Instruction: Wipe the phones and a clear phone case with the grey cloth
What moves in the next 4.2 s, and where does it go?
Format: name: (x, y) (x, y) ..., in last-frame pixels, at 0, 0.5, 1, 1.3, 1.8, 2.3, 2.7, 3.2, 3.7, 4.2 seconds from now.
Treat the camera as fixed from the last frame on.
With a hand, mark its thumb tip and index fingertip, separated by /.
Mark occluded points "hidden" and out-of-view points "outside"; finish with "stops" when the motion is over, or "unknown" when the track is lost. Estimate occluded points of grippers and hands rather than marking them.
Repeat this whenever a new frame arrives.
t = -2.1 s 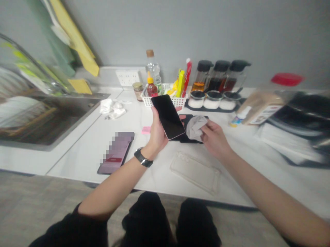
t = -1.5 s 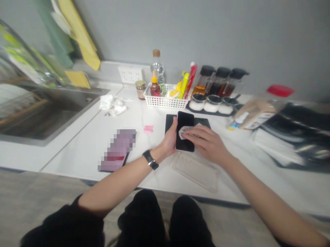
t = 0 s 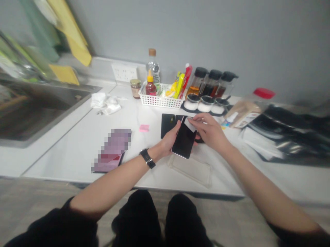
grey cloth: (190, 124) (189, 123) (189, 125) (186, 143) (185, 146) (187, 149) (182, 153) (182, 153) (182, 150) (188, 141)
right hand: (194, 129)/(183, 125) (192, 129)/(182, 126) (193, 129)/(184, 129) (194, 144)/(184, 143) (193, 145)/(185, 145) (194, 148)/(185, 148) (192, 154)/(183, 155) (190, 153)/(180, 153) (190, 148)/(180, 147) (195, 144)/(187, 143)

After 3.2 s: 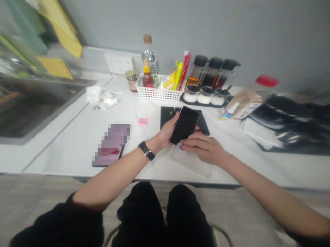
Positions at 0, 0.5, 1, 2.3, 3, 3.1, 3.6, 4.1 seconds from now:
grey cloth: (181, 145) (181, 143) (187, 133) (180, 145) (183, 139) (181, 145) (182, 150) (173, 138)
right hand: (189, 145)/(179, 145) (189, 140)/(179, 139) (194, 136)/(186, 135) (192, 142)/(183, 146) (191, 140)/(183, 142) (192, 142)/(183, 145) (193, 147)/(183, 148) (182, 135)/(174, 137)

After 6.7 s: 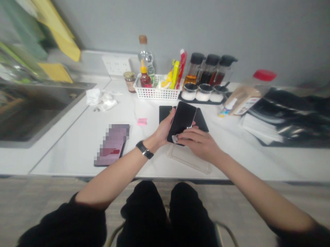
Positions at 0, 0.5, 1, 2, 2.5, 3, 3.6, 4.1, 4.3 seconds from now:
lilac smartphone with black screen: (181, 123) (184, 126) (184, 130) (184, 125) (182, 123) (182, 123) (180, 124) (182, 130) (181, 126)
grey cloth: (175, 139) (188, 123) (189, 115) (181, 137) (174, 147) (174, 140) (186, 119) (186, 108) (174, 123)
right hand: (186, 135)/(176, 137) (191, 128)/(183, 130) (194, 124)/(185, 126) (190, 138)/(181, 140) (185, 143)/(176, 145) (186, 138)/(177, 138) (191, 129)/(182, 130) (193, 113)/(183, 113) (180, 129)/(171, 129)

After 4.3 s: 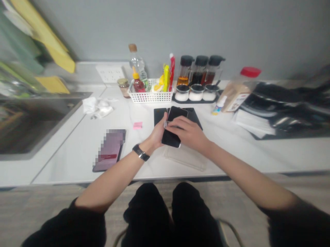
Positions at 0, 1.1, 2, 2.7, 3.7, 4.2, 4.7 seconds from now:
lilac smartphone with black screen: (175, 127) (174, 124) hidden (168, 112) (170, 120) (173, 119) (176, 132)
grey cloth: (167, 124) (168, 148) (171, 123) (168, 130) (170, 122) (166, 135) (176, 112)
right hand: (173, 130)/(165, 130) (178, 145)/(169, 147) (178, 128)/(170, 129) (177, 134)/(169, 136) (177, 129)/(168, 133) (176, 133)/(169, 138) (182, 119)/(174, 121)

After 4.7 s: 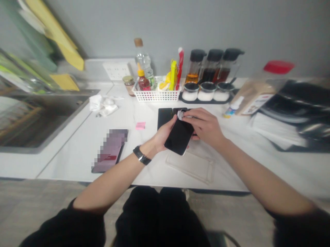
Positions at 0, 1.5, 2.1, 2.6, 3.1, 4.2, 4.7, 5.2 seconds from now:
lilac smartphone with black screen: (180, 136) (166, 136) (191, 151) (203, 135) (208, 133) (215, 143) (215, 143) (203, 140)
grey cloth: (180, 115) (231, 142) (234, 148) stops
small pink note: (140, 125) (140, 125) (140, 125) (142, 124) hidden (177, 158) (187, 160) (191, 166)
left hand: (176, 115)/(191, 124) (154, 116)/(170, 119) (180, 157)/(174, 124) (143, 126)/(138, 129) (143, 125)/(138, 128) (176, 160)/(178, 155) (190, 173)/(189, 168) (190, 188)/(195, 168)
right hand: (187, 123)/(178, 125) (234, 145)/(230, 138) (191, 167)/(192, 142) (205, 154)/(203, 139) (209, 153)/(206, 138) (219, 153)/(205, 143) (219, 155)/(205, 144) (206, 160)/(202, 145)

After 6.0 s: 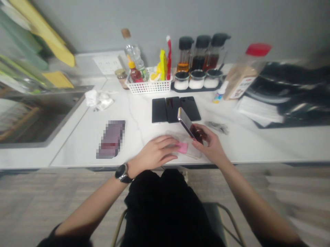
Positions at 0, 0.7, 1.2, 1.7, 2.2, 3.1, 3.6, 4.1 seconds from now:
lilac smartphone with black screen: (189, 126) (190, 126) (190, 138) (181, 144) stops
left hand: (178, 159)/(182, 149) (177, 154)/(183, 146) (175, 156)/(170, 122) (174, 156)/(173, 127) (174, 157)/(174, 132) (168, 151)/(170, 130) (169, 150)/(172, 129) (171, 153)/(172, 131)
right hand: (189, 142)/(191, 127) (189, 142)/(191, 126) (190, 148)/(193, 131) (185, 154)/(184, 137) (184, 156)/(181, 138) (195, 155)/(193, 138) (193, 154)/(191, 139) (213, 135)/(211, 126)

